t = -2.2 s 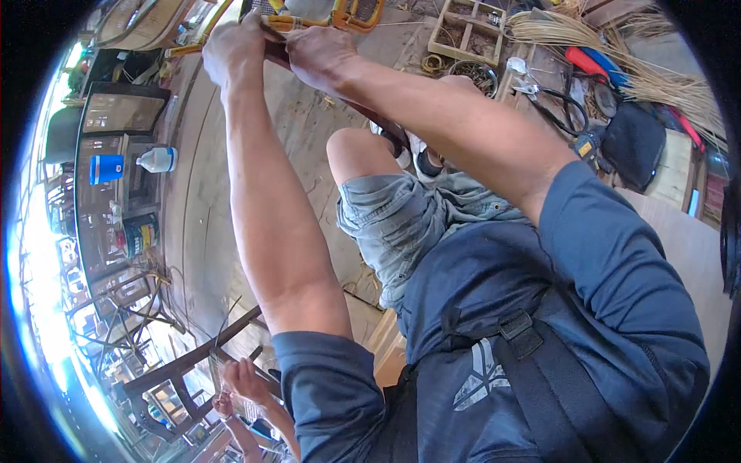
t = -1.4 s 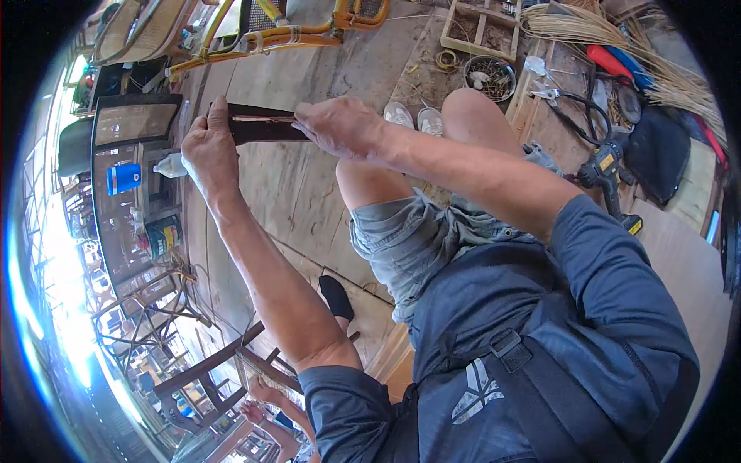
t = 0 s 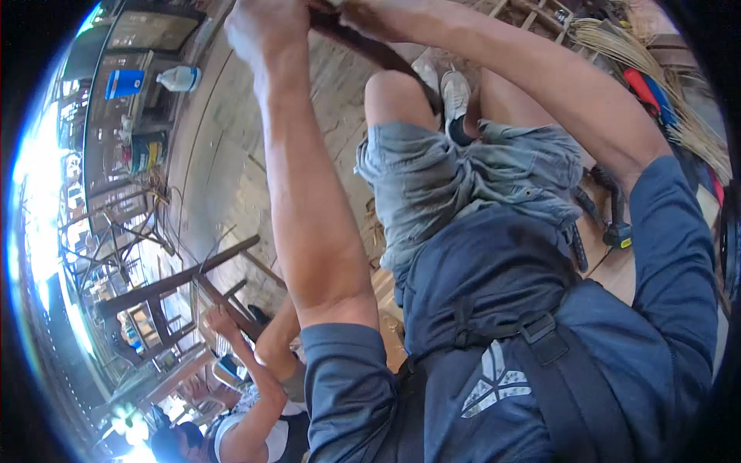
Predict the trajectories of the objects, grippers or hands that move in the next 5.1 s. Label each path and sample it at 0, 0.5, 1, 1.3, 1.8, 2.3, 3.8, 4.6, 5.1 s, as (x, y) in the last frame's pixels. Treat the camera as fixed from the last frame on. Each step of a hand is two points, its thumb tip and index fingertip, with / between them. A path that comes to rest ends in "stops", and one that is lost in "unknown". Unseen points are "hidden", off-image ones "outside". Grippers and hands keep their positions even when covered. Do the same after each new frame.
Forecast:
dark wooden plank: (368, 49) (358, 35) (349, 12) (366, 16) (386, 19) (376, 12) (291, 33) (462, 58) (412, 72)
left hand: outside outside/(284, 1) outside outside outside outside/(315, 4) (302, 61)/(288, 43) (361, 64)/(326, 49) (364, 71)/(319, 62)
right hand: (341, 9)/(336, 4) (345, 10)/(336, 1) outside outside outside outside (284, 32)/(288, 22) (408, 80)/(380, 44) (563, 88)/(581, 71)

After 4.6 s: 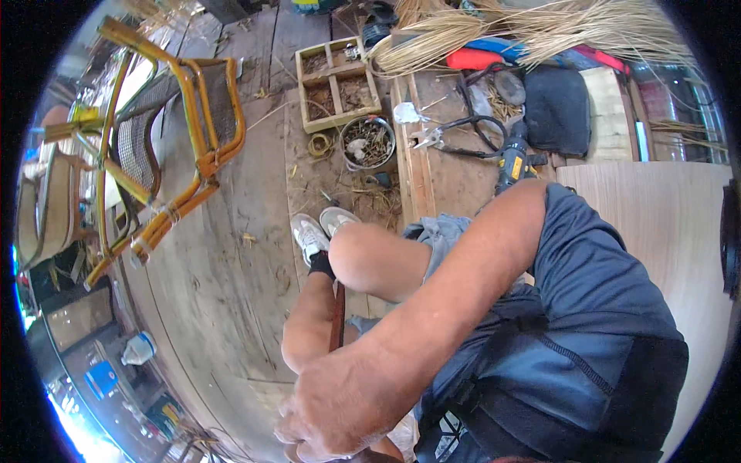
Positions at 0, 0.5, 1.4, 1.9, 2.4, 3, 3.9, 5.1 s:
dark wooden plank: (338, 322) (331, 356) (339, 370) (348, 371) (368, 378) (363, 364) (385, 375) (391, 427)
hammer with black grip: hidden (497, 246) (497, 246) (493, 244) (487, 235) (508, 251) (508, 251) (497, 223)
knife with black handle: hidden (536, 161) (536, 161) (536, 161) (536, 161) (536, 161) (558, 143) (365, 399)
left hand: (302, 414)/(269, 409) (307, 415)/(274, 415) (299, 385)/(275, 394) (306, 383)/(282, 392) (315, 401)/(284, 408) (303, 407)/(284, 385) (364, 421)/(299, 361) (378, 411)/(348, 418)
right hand: (338, 414)/(303, 414) (418, 166)/(419, 130) (497, 213)/(500, 207) (500, 258)/(500, 244) (488, 254)/(492, 238) (515, 232)/(515, 214) (576, 150)/(578, 144) (515, 250)/(511, 233)

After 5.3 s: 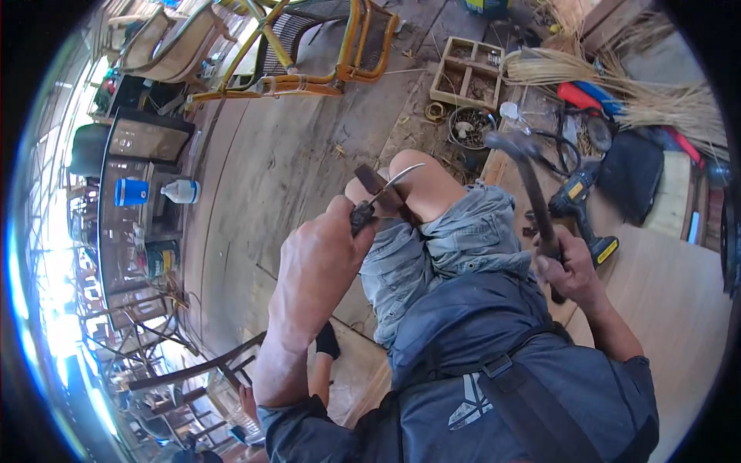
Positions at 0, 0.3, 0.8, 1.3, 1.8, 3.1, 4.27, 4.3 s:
dark wooden plank: (382, 192) (382, 192) (382, 192) (357, 126) (354, 118) (337, 125) (330, 134) (330, 134)
hammer with black grip: (538, 208) (477, 223) (473, 210) (489, 185) (462, 173) (565, 111) (438, 163) (440, 158)
knife with black handle: (376, 197) (384, 205) (384, 190) (360, 140) (368, 143) (360, 156) (352, 161) (353, 162)
left hand: (373, 227)/(346, 225) (375, 221)/(350, 220) (373, 206)/(354, 206) (356, 163)/(339, 163) (364, 164)/(351, 164) (355, 172)/(342, 174) (349, 175)/(335, 178) (349, 174)/(335, 177)
right hand: (541, 260)/(540, 236) (512, 270)/(515, 248) (493, 253)/(499, 239) (480, 185)/(477, 173) (472, 184)/(471, 163) (478, 178)/(473, 153) (448, 207)/(450, 190) (449, 201)/(451, 183)

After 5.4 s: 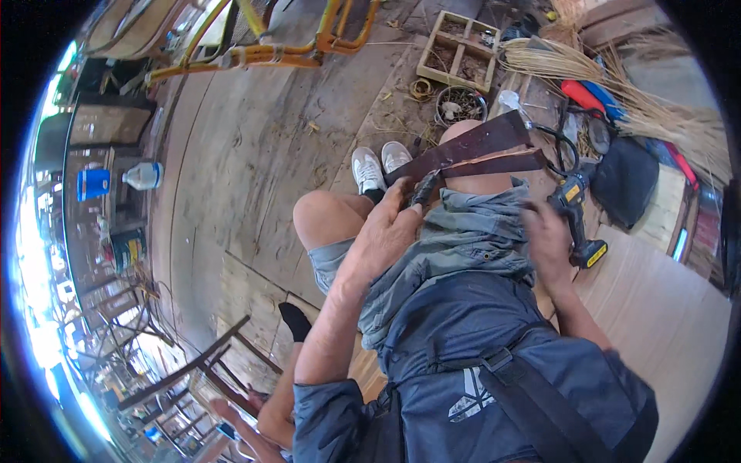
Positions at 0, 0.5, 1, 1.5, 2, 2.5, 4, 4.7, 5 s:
dark wooden plank: (463, 150) (442, 138) (365, 92) (394, 211) (439, 183) (430, 171) (411, 134) (403, 71) (426, 67)
knife with black handle: (426, 188) (423, 192) (386, 155) hidden hidden hidden (486, 214) (589, 182) hidden
left hand: (415, 211)/(415, 181) (435, 170)/(430, 120) (377, 93)/(363, 79) (443, 210)/(411, 172) (483, 177)/(456, 164) (560, 197)/(531, 185) (546, 81)/(519, 76) outside/(396, 2) outside
right hand: (516, 220)/(517, 209) (411, 208)/(409, 215) (374, 160)/(376, 166) (398, 214)/(401, 224) (423, 232)/(424, 234) (463, 247)/(463, 248) (452, 176)/(454, 189) (583, 197)/(594, 195) (519, 69)/(524, 56)

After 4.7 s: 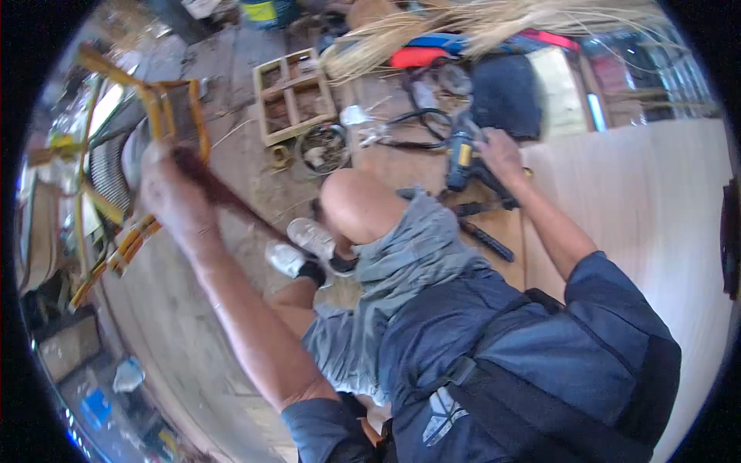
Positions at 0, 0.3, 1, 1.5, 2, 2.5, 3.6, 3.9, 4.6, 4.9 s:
dark wooden plank: (232, 203) (244, 189) (230, 163) (241, 131) (241, 125) (238, 113) (244, 243) (212, 275) (229, 282) (217, 245)
knife with black handle: (475, 130) hidden hidden hidden (492, 138) stops
left hand: (159, 144)/(182, 139) (198, 96)/(213, 106) (167, 72)/(195, 79) (179, 57)/(202, 71) (189, 57)/(206, 62) (197, 48)/(216, 55) (146, 123)/(164, 138) (94, 201)/(118, 193) (105, 204)/(133, 196) (95, 172)/(134, 162)
right hand: (479, 148)/(488, 137) (326, 110)/(326, 86) (182, 71)/(181, 90) (203, 56)/(200, 72) (213, 53)/(212, 67) (222, 47)/(224, 59) (171, 108)/(168, 135) (112, 217)/(127, 217) (140, 210)/(140, 205) (135, 179)/(135, 183)

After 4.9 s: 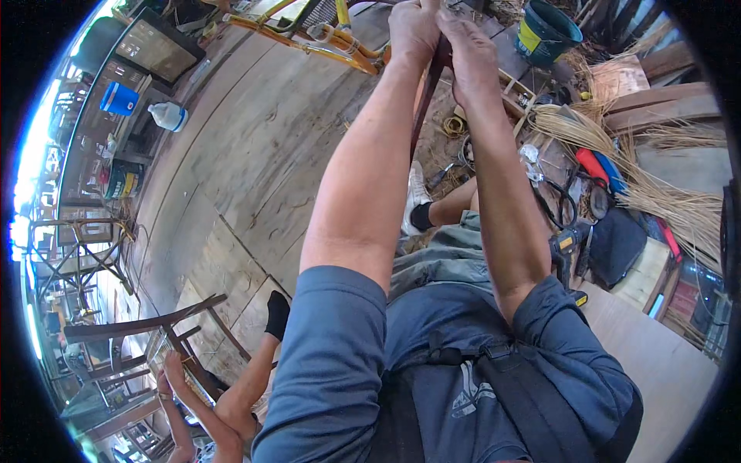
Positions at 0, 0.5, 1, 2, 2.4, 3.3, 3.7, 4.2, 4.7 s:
dark wooden plank: (426, 98) (430, 95) (454, 79) (457, 117) (445, 123) (456, 100) (392, 90) (429, 106) (452, 24)
thin pointed wood strip: hidden hidden hidden hidden hidden hidden (530, 85) (540, 143) (542, 190)
left hand: outside/(445, 13) outside/(446, 8) outside/(452, 4) (489, 1)/outside outside/(481, 3) (468, 3)/(458, 13) outside/(373, 1) (399, 36)/(396, 54) outside
right hand: (452, 19)/(441, 19) (455, 16)/(443, 17) (474, 15)/(464, 14) (507, 22)/(498, 33) (504, 17)/(494, 31) (491, 18)/(476, 22) (566, 60)/(554, 76) (597, 136)/(594, 131) (559, 185)/(556, 180)

